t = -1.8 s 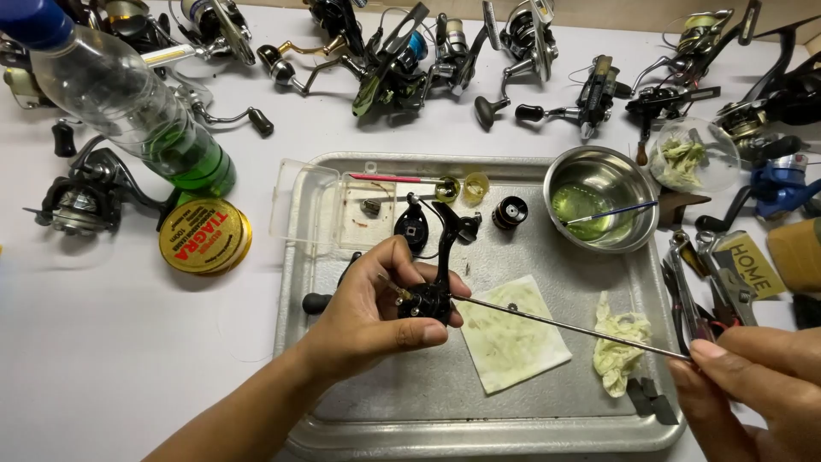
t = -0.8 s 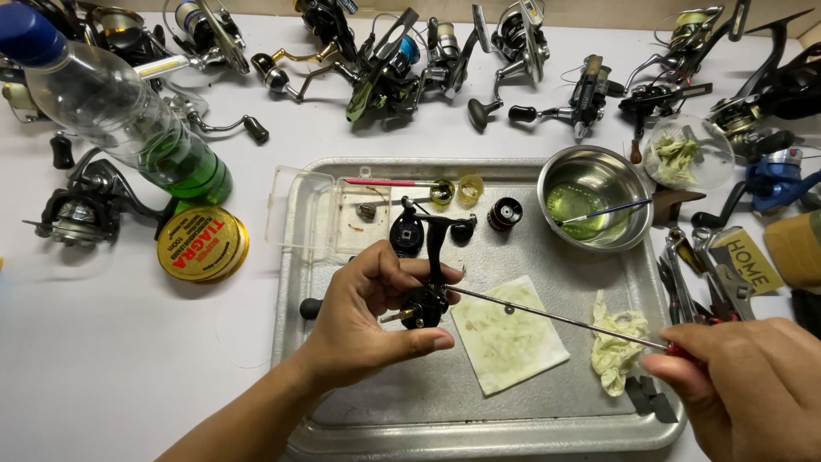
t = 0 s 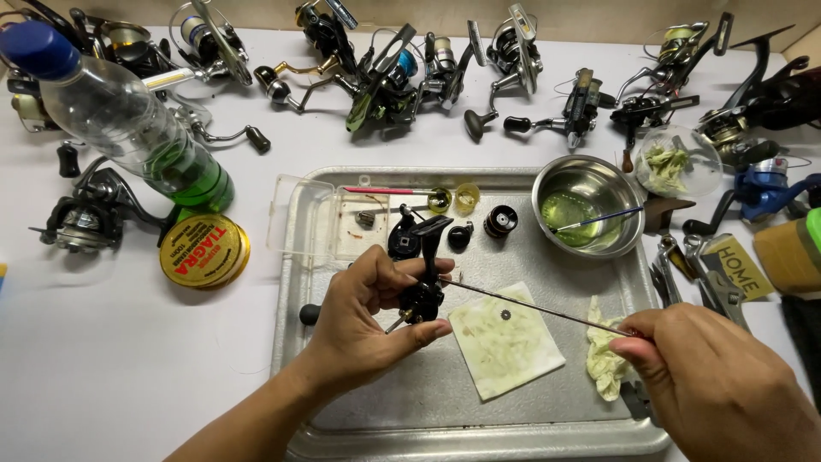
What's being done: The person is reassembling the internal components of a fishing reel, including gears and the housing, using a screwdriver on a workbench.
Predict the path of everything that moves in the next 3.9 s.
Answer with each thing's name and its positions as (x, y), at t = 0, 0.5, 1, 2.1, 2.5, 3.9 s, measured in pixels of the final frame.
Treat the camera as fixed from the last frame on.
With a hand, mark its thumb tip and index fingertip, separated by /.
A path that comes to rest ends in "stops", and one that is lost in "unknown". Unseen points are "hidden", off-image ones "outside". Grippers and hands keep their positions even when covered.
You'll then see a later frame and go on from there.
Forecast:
black fishing reel body: (422, 296) (418, 294) (419, 296) (430, 305) (437, 308) (438, 310)
long screwdriver with red and clear handle: (588, 323) (581, 323) (578, 320) (555, 347) (567, 340) (556, 356)
left hand: (446, 329)/(401, 295) (446, 324)/(402, 292) (446, 325)/(401, 295) (453, 334)/(411, 301) (459, 341)/(424, 307) (456, 344)/(423, 309)
right hand: (619, 350)/(629, 335) (613, 356)/(644, 325) (615, 342)/(629, 319) (579, 359)/(547, 345) (573, 361)/(556, 333) (561, 361)/(521, 350)

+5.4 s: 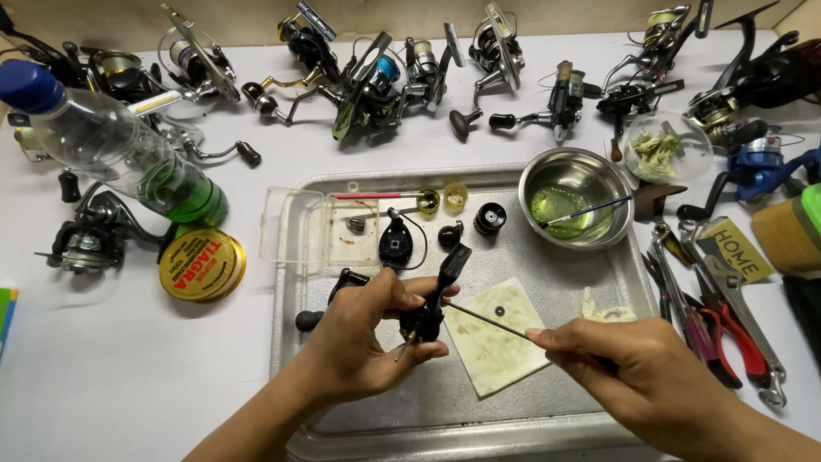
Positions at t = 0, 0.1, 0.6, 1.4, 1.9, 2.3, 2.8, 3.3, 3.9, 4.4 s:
black fishing reel body: (422, 318) (421, 316) (366, 255) (371, 256) (377, 253) (376, 251) (377, 251) (356, 243) (269, 214) (267, 215)
long screwdriver with red and clear handle: (541, 343) (538, 340) (469, 373) (468, 384) stops
crumpled stained tissue: (605, 311) (605, 311) (605, 311) (609, 341) (609, 355) (608, 355) (600, 369) (589, 358) stops
left hand: (444, 352)/(407, 313) (444, 350)/(404, 312) (372, 275)/(350, 250) (361, 272)/(356, 245) (365, 275)/(366, 237) (364, 270)/(368, 232) (360, 270)/(372, 234) (342, 265)/(343, 230) (268, 232)/(252, 205) (266, 233)/(248, 211)
right hand: (554, 361)/(534, 345) (550, 352)/(525, 337) (485, 388)/(476, 370) (609, 380)/(608, 335) (609, 376)/(604, 359) (607, 376)/(606, 362) (600, 397)/(597, 381) (593, 389)/(589, 370) (574, 360)/(612, 372) (398, 240)/(395, 245)

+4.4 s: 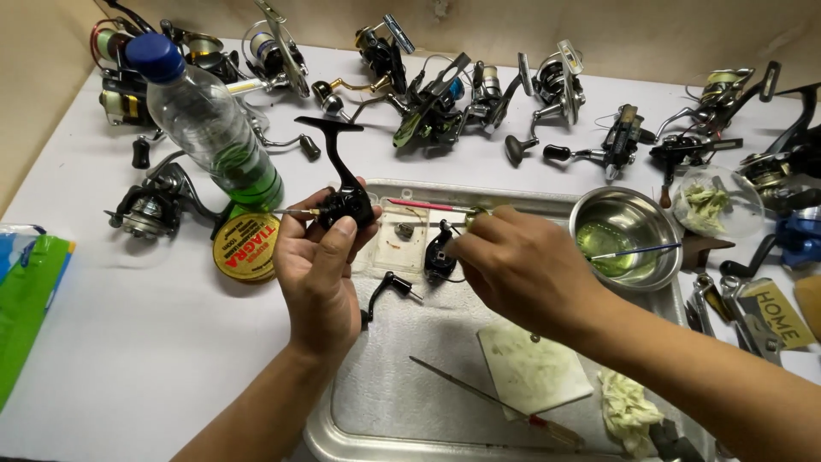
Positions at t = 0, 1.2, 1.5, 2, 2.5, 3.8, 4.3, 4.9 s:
black fishing reel body: (348, 205) (450, 262) (471, 284) (482, 296) (481, 301) (354, 206) (341, 199) (349, 205)
small chrome reel rear cap: (404, 231) (544, 339) (494, 320) (496, 313) (497, 316) (381, 211) (364, 205) (370, 214)
left hand: (347, 222)/(328, 199) (438, 282)/(433, 247) (457, 305)/(455, 266) (471, 317)/(470, 278) (471, 325)/(465, 288) (357, 226)/(331, 208) (342, 217)/(315, 205) (340, 215)/(319, 204)
right hand: (461, 249)/(456, 252) (546, 351)/(540, 345) (503, 325)/(505, 315) (500, 320)/(503, 312) (495, 331)/(503, 311) (442, 244)/(444, 237) (410, 227)/(430, 238) (415, 236)/(431, 246)

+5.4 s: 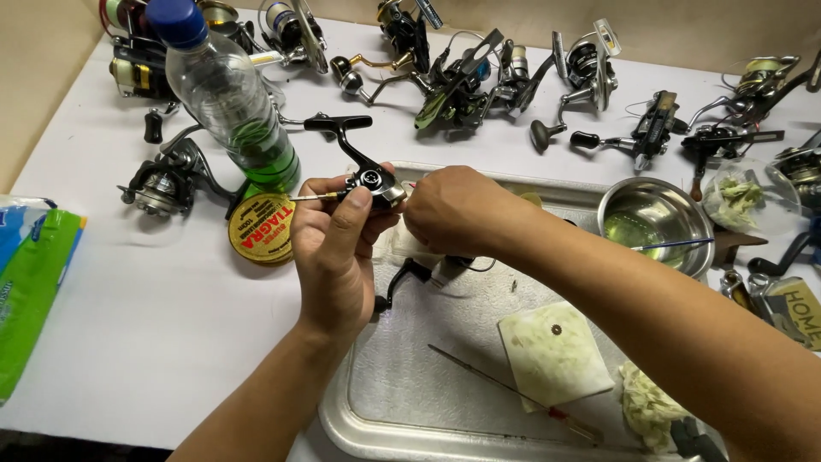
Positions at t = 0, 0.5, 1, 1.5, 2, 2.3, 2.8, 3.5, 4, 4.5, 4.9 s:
black fishing reel body: (372, 184) (373, 185) (378, 188) (388, 196) (390, 199) (401, 199) (398, 199) (356, 191) (359, 185) (346, 181) (351, 185)
small chrome reel rear cap: (395, 194) (397, 194) (402, 195) (415, 208) (418, 211) hidden hidden hidden hidden (381, 197) (363, 198)
left hand: (361, 193)/(342, 184) (366, 188)/(356, 183) (374, 190)/(363, 186) (389, 202)/(370, 195) (387, 200)/(370, 196) (399, 202)/(381, 186) (428, 234)/(393, 179) (389, 204)/(352, 188) (386, 189)/(368, 189) (368, 179)/(364, 187) (340, 177)/(360, 184)
right hand: (428, 219)/(443, 226) (431, 240)/(439, 244) (431, 241)/(437, 241) (416, 244)/(434, 232) (434, 226)/(425, 192) (429, 217)/(429, 205) (430, 229)/(438, 216) (413, 232)/(446, 237) (410, 241)/(437, 242) (413, 229)/(429, 235) (477, 242)/(482, 243)

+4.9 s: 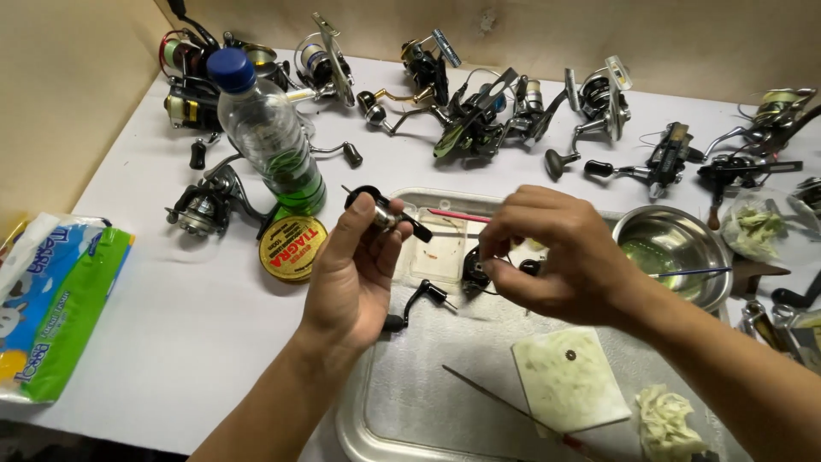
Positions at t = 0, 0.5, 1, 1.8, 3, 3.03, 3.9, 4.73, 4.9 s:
black fishing reel body: (373, 208) (506, 319) (538, 337) (528, 328) (522, 327) (522, 328) (471, 320) (448, 318) (453, 320)
long screwdriver with red and clear handle: (529, 416) (529, 416) (529, 416) (529, 416) (529, 416) (529, 416) (533, 424) (554, 430) (628, 431)
small chrome reel rear cap: (384, 219) (519, 338) (546, 352) (549, 344) (540, 343) (540, 343) (486, 332) (471, 330) (476, 332)
left hand: (363, 200)/(381, 207) (497, 314)/(520, 322) (530, 331)/(535, 344) (535, 330)/(535, 323) (525, 327)/(535, 325) (525, 327)/(535, 325) (469, 318)/(478, 319) (457, 323)/(456, 309) (462, 323)/(459, 308)
right hand: (489, 262)/(494, 263) (596, 380)/(596, 379) (591, 377)/(592, 371) (588, 368)/(588, 364) (566, 362)/(567, 354) (566, 362)/(567, 354) (577, 450)/(590, 432) (635, 453)/(614, 451) (685, 457)/(680, 446)

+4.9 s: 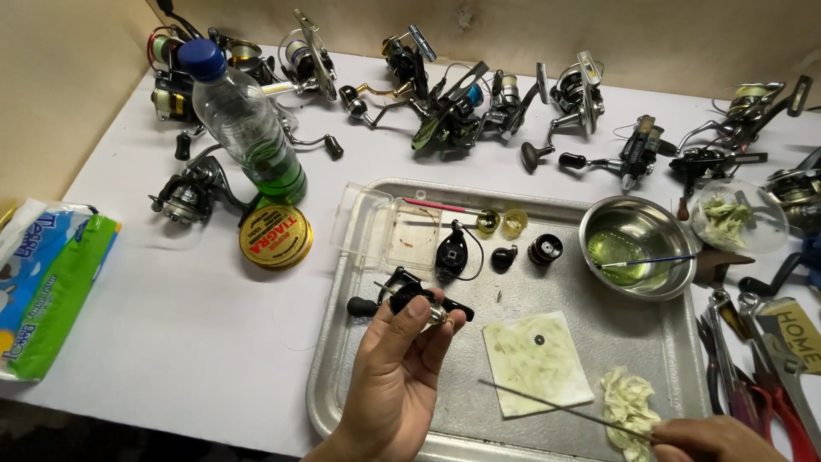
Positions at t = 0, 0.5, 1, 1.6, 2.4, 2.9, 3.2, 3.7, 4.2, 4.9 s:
black fishing reel body: (414, 303) (434, 311) (437, 312) (437, 314) (433, 312) stops
long screwdriver with red and clear handle: (603, 422) (619, 411) (618, 408) (616, 413) (614, 411) (611, 414) (609, 415) (608, 413) (605, 417) (596, 420)
small chrome reel rear cap: (436, 314) (457, 327) (462, 330) (462, 332) (460, 329) (456, 333) (455, 334) (455, 335) (456, 336) (454, 342)
left hand: (421, 305)/(421, 293) (443, 314)/(443, 304) (450, 318)/(445, 306) (450, 319)/(442, 309) (447, 319)/(441, 305) (447, 322)/(439, 307) (445, 323)/(436, 307) (448, 328)/(434, 310) (447, 331)/(427, 316) (440, 334)/(437, 306)
right hand: (654, 446)/(651, 436) (670, 438)/(678, 416) (656, 427)/(678, 409) (658, 435)/outside (658, 433)/(670, 410) (647, 444)/(651, 411) (646, 450)/(644, 415) (648, 437)/(640, 408) (621, 448)/(633, 446) (621, 434)/outside

